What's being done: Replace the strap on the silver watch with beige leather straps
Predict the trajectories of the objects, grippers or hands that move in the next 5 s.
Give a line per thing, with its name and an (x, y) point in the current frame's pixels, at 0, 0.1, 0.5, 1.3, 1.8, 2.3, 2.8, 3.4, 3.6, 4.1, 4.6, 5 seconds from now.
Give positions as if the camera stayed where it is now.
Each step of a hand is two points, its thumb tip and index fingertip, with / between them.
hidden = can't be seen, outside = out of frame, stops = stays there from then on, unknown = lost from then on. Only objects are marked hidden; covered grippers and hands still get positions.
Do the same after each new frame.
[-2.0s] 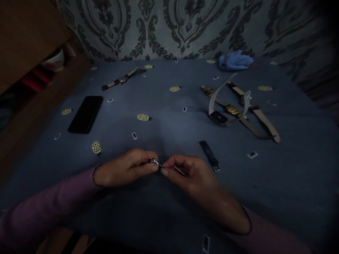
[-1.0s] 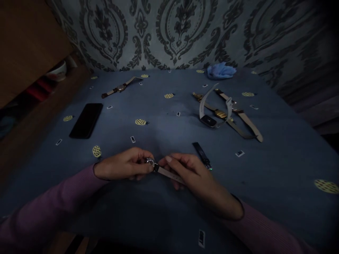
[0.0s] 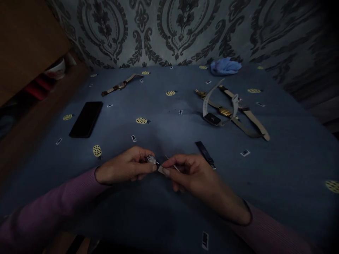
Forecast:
beige leather strap with holes: (163, 171) (163, 170) (163, 171) (162, 168) (162, 168) (161, 167) (177, 184) (178, 184) (178, 185) stops
thin metal spring bar tool: (174, 165) (174, 165) (173, 164) (172, 162) (172, 162) (173, 163) (175, 147) (165, 166) (163, 164) stops
right hand: (156, 171)/(159, 172) (156, 170)/(159, 171) (155, 167)/(160, 172) (156, 168)/(159, 169) (155, 169)/(159, 171) (153, 167)/(165, 169) (171, 154)/(167, 153) (166, 164)/(162, 173) (166, 164)/(162, 172) (165, 164)/(162, 174) (163, 163)/(156, 171) (165, 162)/(164, 173)

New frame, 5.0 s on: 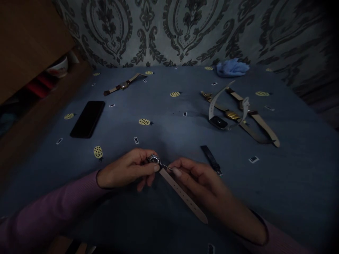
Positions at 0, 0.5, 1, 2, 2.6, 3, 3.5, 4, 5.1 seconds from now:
beige leather strap with holes: (183, 195) (180, 196) (177, 195) (177, 192) (177, 191) (177, 192) (178, 192) (179, 194) (176, 189)
thin metal spring bar tool: (167, 168) (177, 174) (176, 172) (167, 165) stops
right hand: (170, 168)/(167, 178) (160, 174)/(167, 183) (160, 172)/(166, 184) (169, 165)/(166, 175) (168, 164)/(166, 169) (166, 164)/(166, 171) (167, 164)/(165, 170) (165, 165)/(163, 171) (163, 168)/(163, 185)

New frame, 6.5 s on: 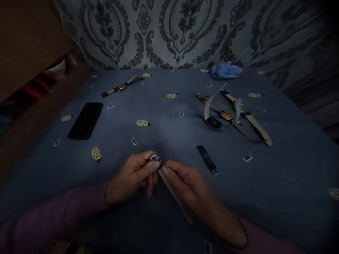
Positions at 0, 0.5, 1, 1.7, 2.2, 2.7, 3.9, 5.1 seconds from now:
beige leather strap with holes: (175, 195) (172, 192) (173, 193) (174, 195) (174, 194) (172, 190) (181, 195) (183, 193)
thin metal spring bar tool: hidden hidden hidden hidden (163, 165) (168, 169) (171, 167) (171, 167)
right hand: (160, 165)/(160, 185) (161, 166)/(162, 185) (161, 166)/(162, 185) (160, 166)/(156, 184) (162, 166)/(157, 182) (157, 169)/(157, 184) (161, 165)/(162, 183) (161, 165)/(167, 181)

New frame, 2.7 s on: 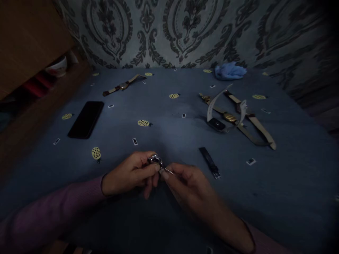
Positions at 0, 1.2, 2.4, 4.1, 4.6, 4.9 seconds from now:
silver watch case: (156, 160) (156, 161) (157, 160) (157, 162) (162, 161) (173, 161)
beige leather strap with holes: (174, 193) (182, 198) (185, 197) (184, 200) (201, 208) (214, 213)
thin metal spring bar tool: (169, 171) (173, 170) (173, 169) (171, 171) (185, 173) (196, 175)
left hand: (162, 165)/(157, 178) (163, 167)/(157, 179) (162, 159)/(159, 173) (163, 165)/(159, 174) (171, 170)/(166, 174) (181, 168)/(177, 176)
right hand: (158, 171)/(158, 186) (162, 167)/(163, 185) (162, 167)/(168, 183) (161, 173)/(160, 187) unknown

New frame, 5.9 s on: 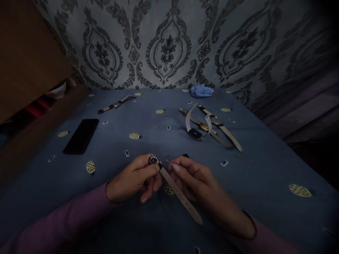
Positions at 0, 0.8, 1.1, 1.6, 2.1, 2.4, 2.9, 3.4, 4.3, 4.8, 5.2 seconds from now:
beige leather strap with holes: (181, 196) (182, 198) (178, 197) (175, 198) (175, 198) (175, 199) (174, 198) (175, 198) (175, 197) stops
thin metal spring bar tool: (169, 162) (166, 165) (164, 169) (163, 167) stops
right hand: (171, 163)/(171, 174) (167, 165)/(170, 186) (166, 168)/(165, 185) (164, 171)/(161, 186) (164, 171)/(160, 184) (166, 169)/(160, 188) (166, 169)/(160, 187) (165, 169)/(161, 189) (164, 166)/(155, 182) (165, 166)/(156, 182) (166, 165)/(155, 180)

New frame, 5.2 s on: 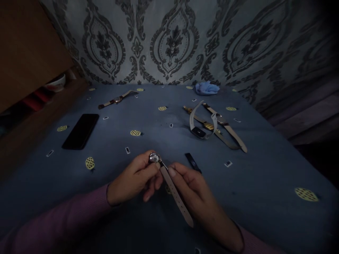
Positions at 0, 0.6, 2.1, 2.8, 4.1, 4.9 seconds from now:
silver watch case: (154, 157) (155, 159) (159, 163) (157, 163) (159, 164) (160, 165)
beige leather strap with holes: (177, 195) (176, 199) (170, 186) (168, 176) stops
left hand: (162, 162)/(160, 170) (164, 163)/(163, 169) (166, 168)/(161, 177) (164, 160)/(163, 174) (165, 161)/(163, 173) (167, 167)/(165, 176)
right hand: (169, 165)/(156, 179) (169, 168)/(168, 189) (165, 167)/(163, 185) (167, 168)/(171, 191) (164, 169)/(166, 193) (167, 171)/(173, 190)

